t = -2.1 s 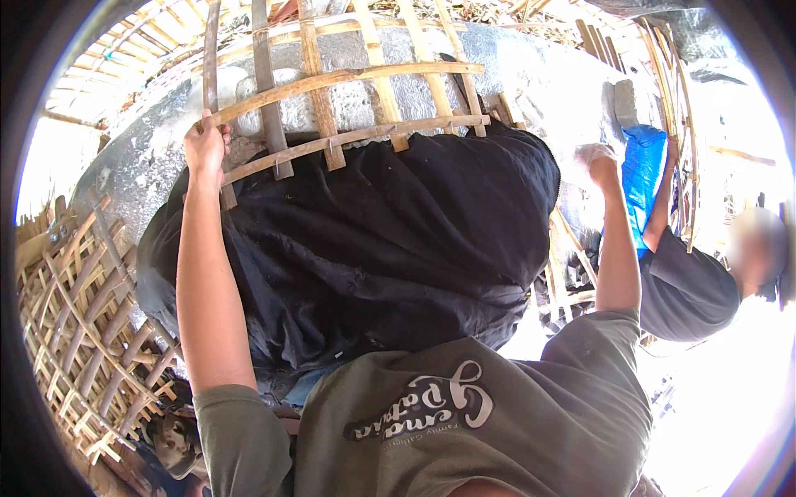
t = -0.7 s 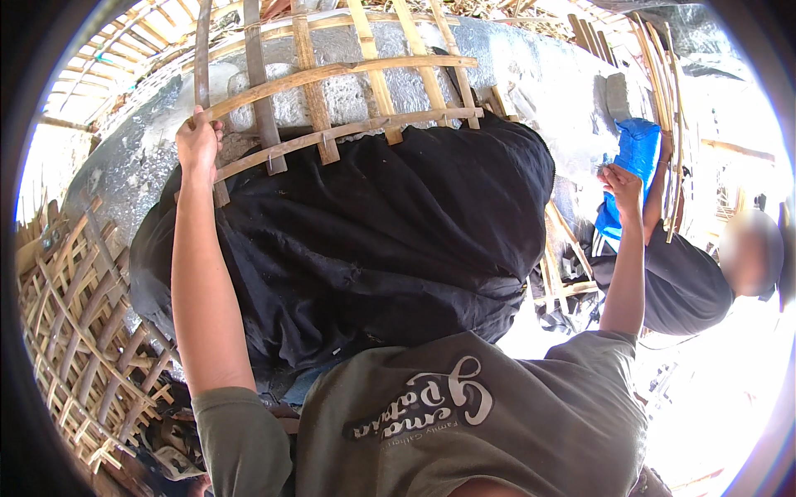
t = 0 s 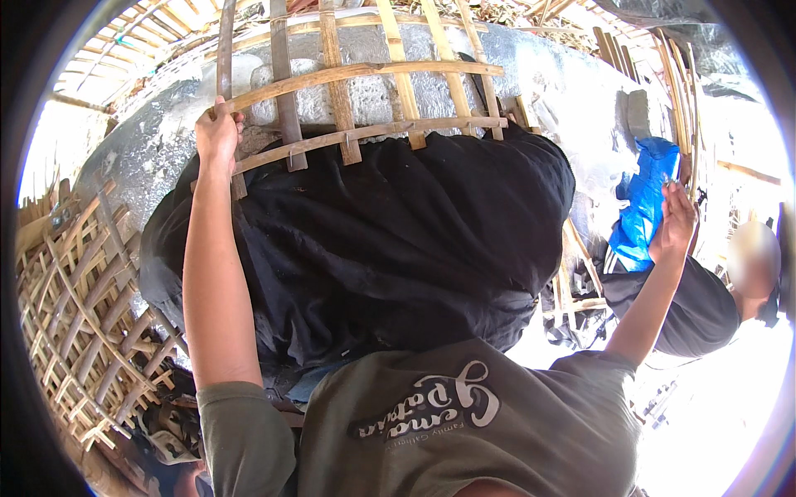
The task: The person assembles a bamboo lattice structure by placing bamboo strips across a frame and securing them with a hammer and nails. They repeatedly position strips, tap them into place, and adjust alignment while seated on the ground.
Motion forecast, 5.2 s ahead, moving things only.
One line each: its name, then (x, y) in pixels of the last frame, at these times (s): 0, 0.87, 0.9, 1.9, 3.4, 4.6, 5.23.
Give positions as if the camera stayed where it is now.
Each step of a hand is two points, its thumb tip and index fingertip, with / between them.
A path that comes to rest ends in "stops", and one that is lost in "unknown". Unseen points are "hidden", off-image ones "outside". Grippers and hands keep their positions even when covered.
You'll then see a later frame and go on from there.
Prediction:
right hand: (668, 186)/(669, 180) (561, 106)/(558, 100) (561, 106)/(558, 100) (553, 111)/(555, 111) (547, 109)/(544, 107) (555, 112)/(556, 111) (560, 114)/(560, 112)

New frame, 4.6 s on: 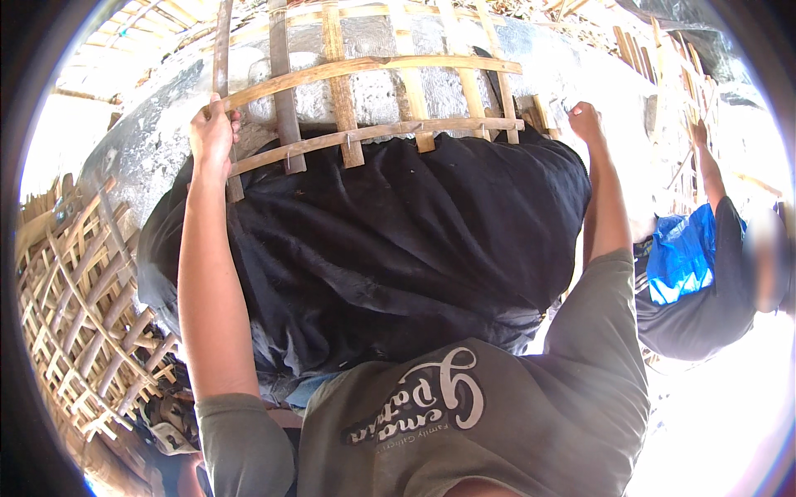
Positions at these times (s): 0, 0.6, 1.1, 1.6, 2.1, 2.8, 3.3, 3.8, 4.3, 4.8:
bamboo cross strip: (364, 63) (366, 63) (366, 63) (364, 62) (381, 60) (358, 62) (362, 63) (360, 64) stops
small metal nail: hidden hidden hidden (508, 33) (269, 84) (222, 93) (221, 92) (217, 96) (220, 96) (225, 99)
left hand: (218, 94)/(231, 104) (217, 94)/(231, 104) (218, 95)/(232, 101) (220, 92)/(237, 97) (225, 89)/(245, 94) (225, 90)/(247, 90) (222, 93)/(244, 92) (213, 102)/(215, 94) (226, 103)/(222, 98) (227, 100)/(224, 99)
right hand: (573, 113)/(573, 112) (578, 115)/(577, 113) (579, 95)/(580, 96) (516, 39)/(513, 32) (280, 90)/(275, 79) (229, 93)/(228, 87) (227, 93)/(227, 89) (231, 98)/(228, 96) (224, 99)/(226, 97) (244, 94)/(223, 83)

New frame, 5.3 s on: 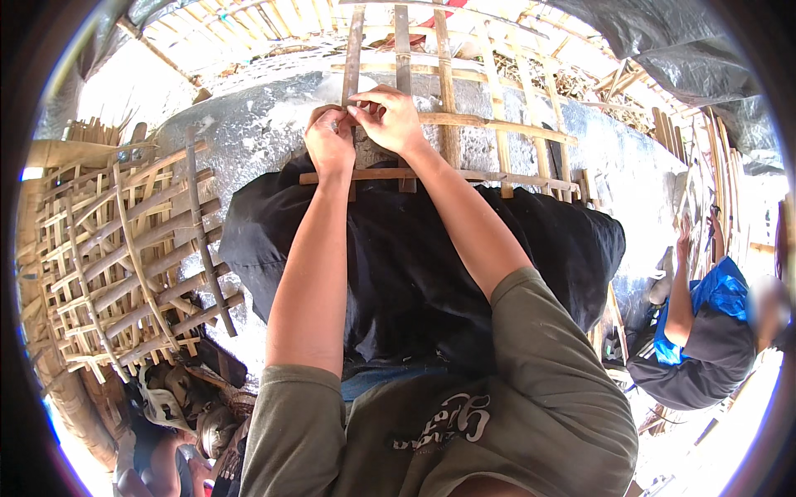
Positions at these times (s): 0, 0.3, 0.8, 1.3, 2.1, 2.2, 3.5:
bamboo cross strip: (460, 119) (458, 120) (461, 119) (463, 120) (479, 116) (485, 116) (479, 118)
bamboo lattice frame: (469, 99) (469, 99) (469, 99) (469, 99) (491, 91) (497, 92) (491, 95)
small metal nail: (347, 109) (342, 108) (349, 115) (347, 115) (374, 105) (380, 105) (373, 100)
left hand: (344, 119)/(344, 115) (344, 120)/(345, 116) (345, 117)/(342, 118) (347, 114)/(342, 117) (372, 106)/(368, 105) stops
right hand: (354, 113)/(353, 102) (348, 107)/(353, 100) (376, 81)/(370, 87) (503, 89)/(514, 92) (511, 91)/(523, 103) (515, 93)/(526, 104) (515, 100)/(524, 112)

